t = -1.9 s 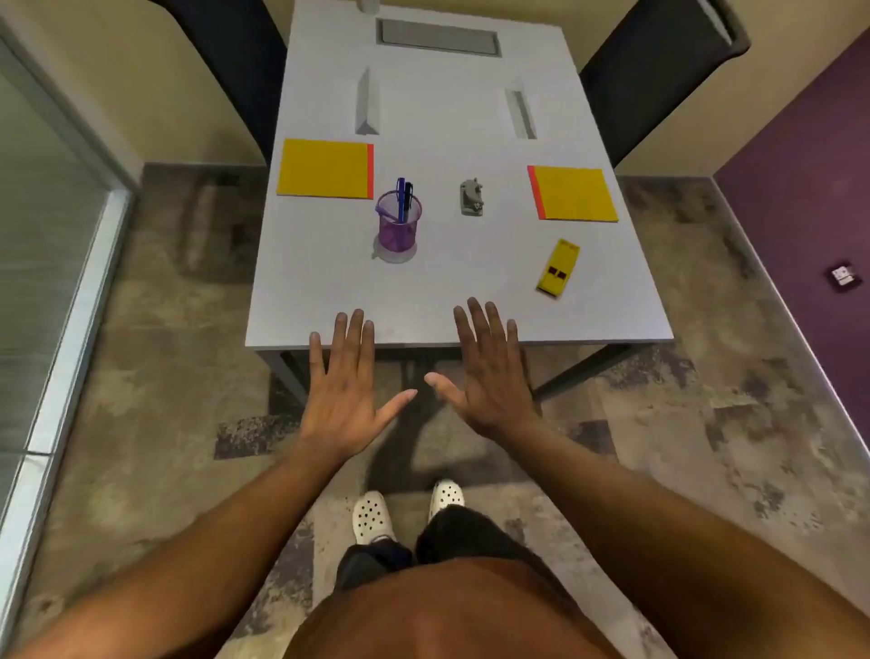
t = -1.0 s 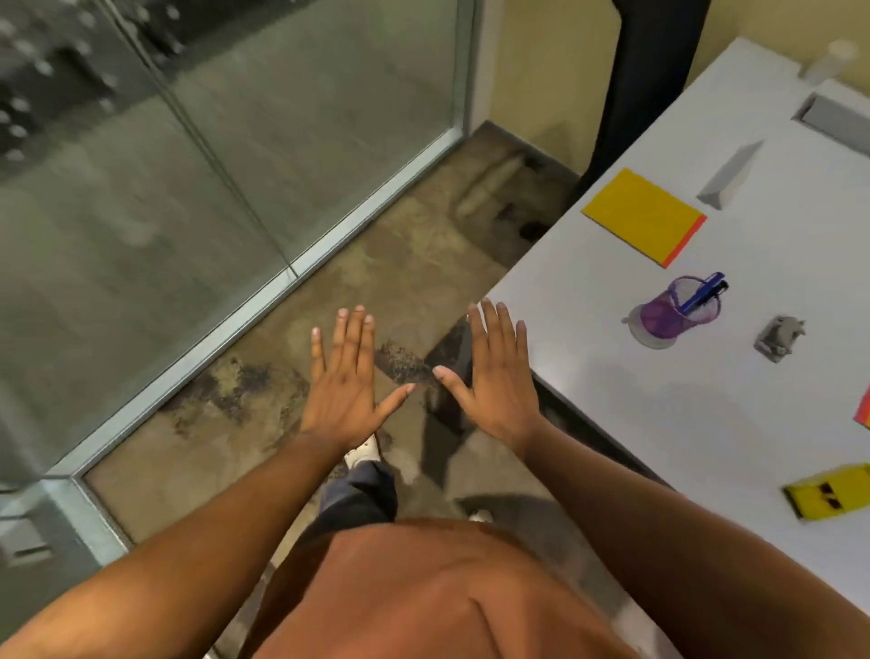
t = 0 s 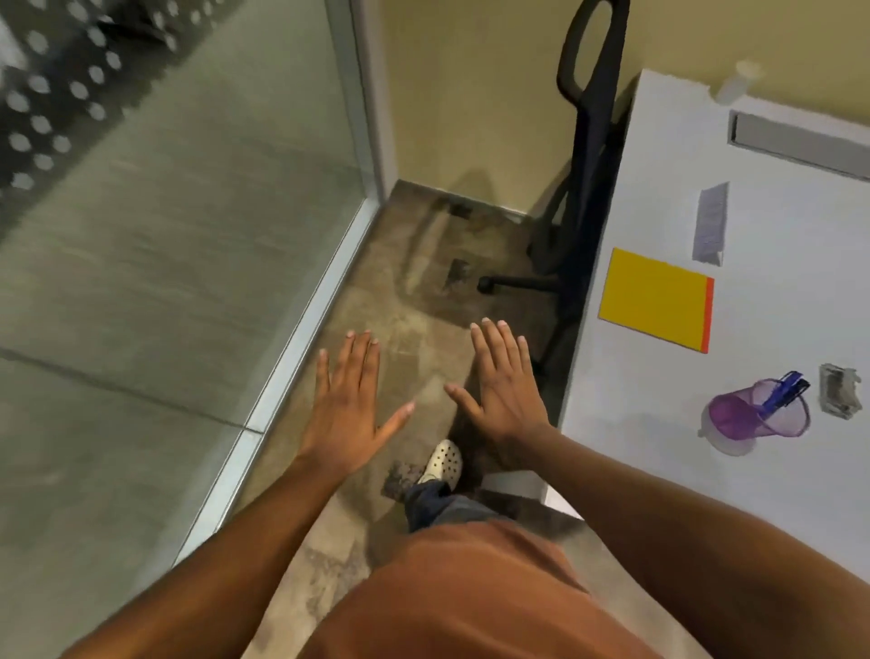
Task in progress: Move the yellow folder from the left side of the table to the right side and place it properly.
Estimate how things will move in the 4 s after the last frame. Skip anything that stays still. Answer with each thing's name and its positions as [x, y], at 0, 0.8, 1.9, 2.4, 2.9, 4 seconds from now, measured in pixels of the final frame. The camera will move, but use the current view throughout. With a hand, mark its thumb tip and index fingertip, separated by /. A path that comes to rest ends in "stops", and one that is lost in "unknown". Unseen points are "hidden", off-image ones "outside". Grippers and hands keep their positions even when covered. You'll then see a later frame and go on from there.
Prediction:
yellow folder with red edge: [657, 300] [657, 300] [657, 302] [651, 308] [646, 303] [645, 334]
left hand: [409, 400]/[370, 341] [534, 228]/[543, 183] [682, 264]/[678, 258] [685, 267]/[665, 266] [685, 264]/[673, 263] [691, 307]/[695, 322]
right hand: [449, 381]/[478, 326] [577, 239]/[627, 227] [680, 323]/[681, 354] [678, 322]/[656, 333] [673, 335]/[667, 328] [662, 347]/[665, 366]

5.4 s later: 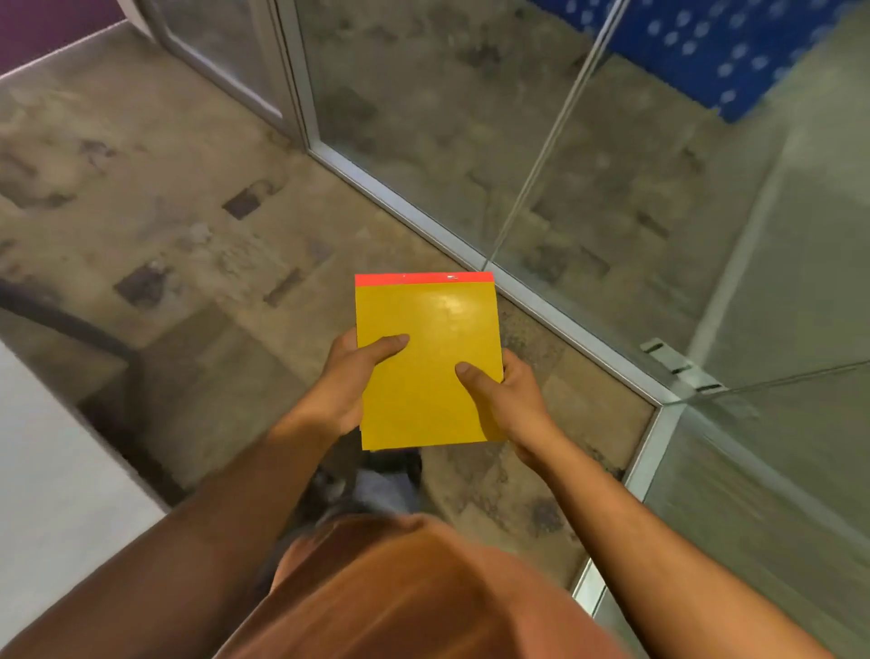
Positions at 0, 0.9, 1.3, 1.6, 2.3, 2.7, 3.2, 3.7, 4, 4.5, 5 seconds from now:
yellow folder with red edge: [428, 360] [297, 71] [189, 10] outside outside outside outside outside hidden hidden hidden
left hand: [404, 341]/[404, 326] [264, 57]/[247, 48] outside outside outside outside outside outside unknown
right hand: [462, 368]/[465, 355] [330, 53]/[325, 54] outside outside outside outside outside outside unknown

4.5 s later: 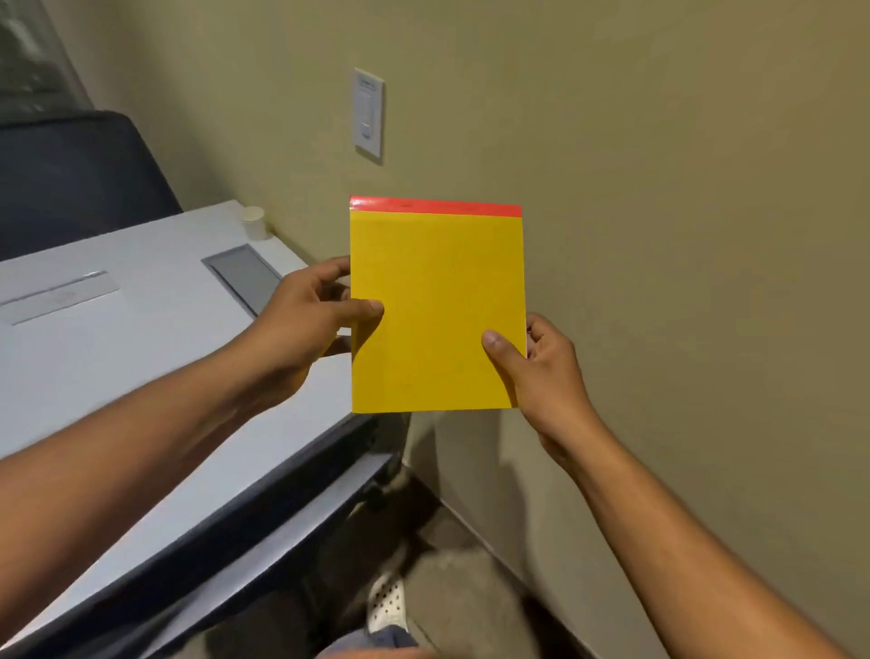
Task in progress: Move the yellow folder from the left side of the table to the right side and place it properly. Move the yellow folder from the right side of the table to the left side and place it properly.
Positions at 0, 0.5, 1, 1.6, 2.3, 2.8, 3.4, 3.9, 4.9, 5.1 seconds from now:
yellow folder with red edge: [438, 306] [343, 283] [317, 311] [314, 314] [306, 314] [317, 306] [319, 302] [306, 304] stops
left hand: [375, 300]/[379, 260] [317, 317]/[284, 258] [301, 339]/[276, 315] [313, 343]/[281, 318] [307, 340]/[285, 323] [317, 323]/[297, 314] [323, 319]/[300, 306] [253, 284]/[214, 255] outside unknown
right hand: [490, 333]/[489, 325] [382, 283]/[381, 277] [334, 321]/[346, 303] [329, 322]/[346, 292] [319, 329]/[321, 309] [331, 324]/[333, 303] [327, 316]/[333, 294] [274, 265]/[272, 243] outside unknown

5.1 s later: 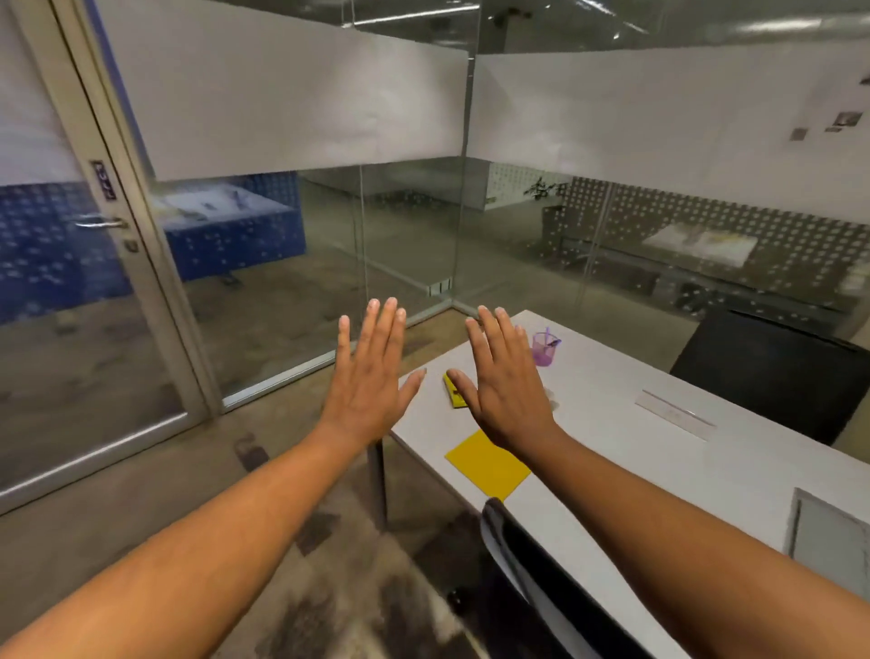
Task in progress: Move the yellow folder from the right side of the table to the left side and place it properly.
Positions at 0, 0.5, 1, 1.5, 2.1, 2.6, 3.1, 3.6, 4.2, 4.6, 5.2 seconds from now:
yellow folder with red edge: [489, 465] [489, 465] [489, 465] [489, 465] [489, 465] [489, 465] [489, 465] [489, 465] [494, 464] [492, 476] [505, 441]
left hand: [421, 368]/[395, 313] [201, 368]/[169, 320] [183, 370]/[155, 334] [228, 323]/[208, 295] [302, 311]/[304, 290] [380, 343]/[399, 327] [423, 372]/[447, 357] [441, 400]/[463, 397] [479, 418]/[481, 420] [483, 424]/[480, 427] [504, 388]/[510, 393]
right hand: [454, 366]/[474, 320] [232, 368]/[257, 326] [202, 355]/[225, 327] [244, 313]/[260, 296] [309, 300]/[330, 290] [393, 335]/[420, 332] [437, 379]/[465, 392] [452, 393]/[475, 416] [497, 444]/[516, 466] [516, 455]/[530, 473] [533, 420]/[530, 428]

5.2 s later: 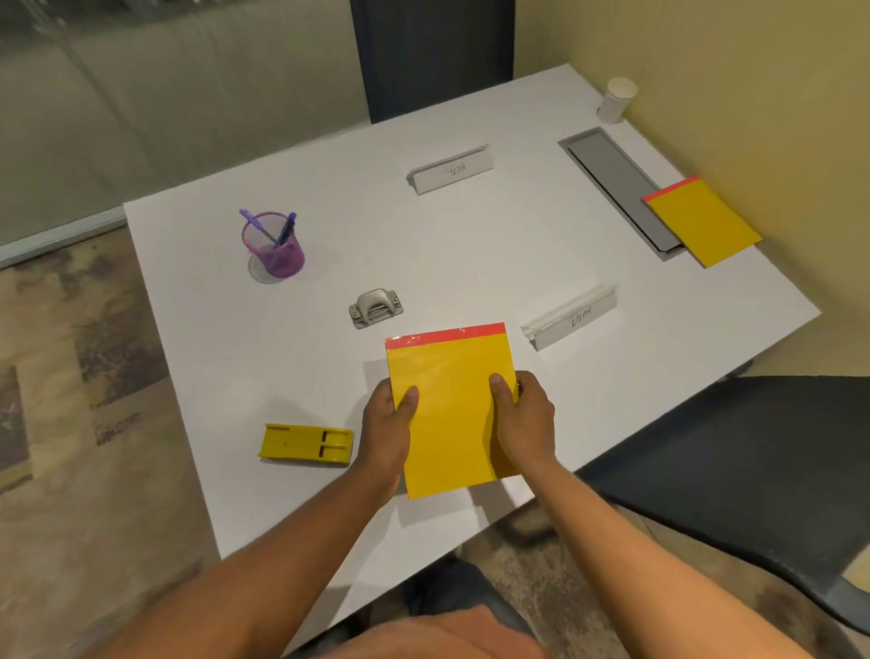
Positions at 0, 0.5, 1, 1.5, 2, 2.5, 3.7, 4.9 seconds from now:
yellow folder with red edge: [454, 409] [426, 485] outside outside outside outside outside [716, 216]
left hand: [410, 384]/[415, 376] [375, 434]/[388, 415] outside/[616, 635] outside outside outside [869, 247]/[846, 204] [694, 240]/[679, 232]
right hand: [500, 374]/[500, 382] [493, 457]/[507, 453] outside outside outside outside outside [723, 232]/[728, 205]

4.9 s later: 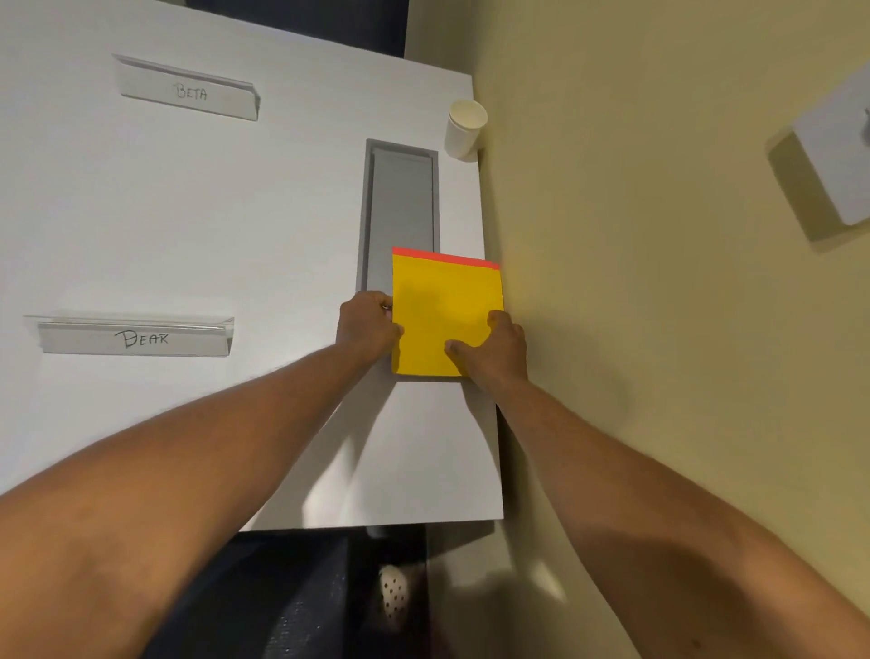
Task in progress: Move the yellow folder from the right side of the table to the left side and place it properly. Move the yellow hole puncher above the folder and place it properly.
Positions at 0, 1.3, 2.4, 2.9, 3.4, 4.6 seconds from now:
yellow folder with red edge: [446, 314] [451, 319] outside hidden hidden hidden
left hand: [399, 329]/[396, 310] [406, 332]/[400, 292] unknown
right hand: [447, 340]/[492, 313] [428, 366]/[439, 322] unknown

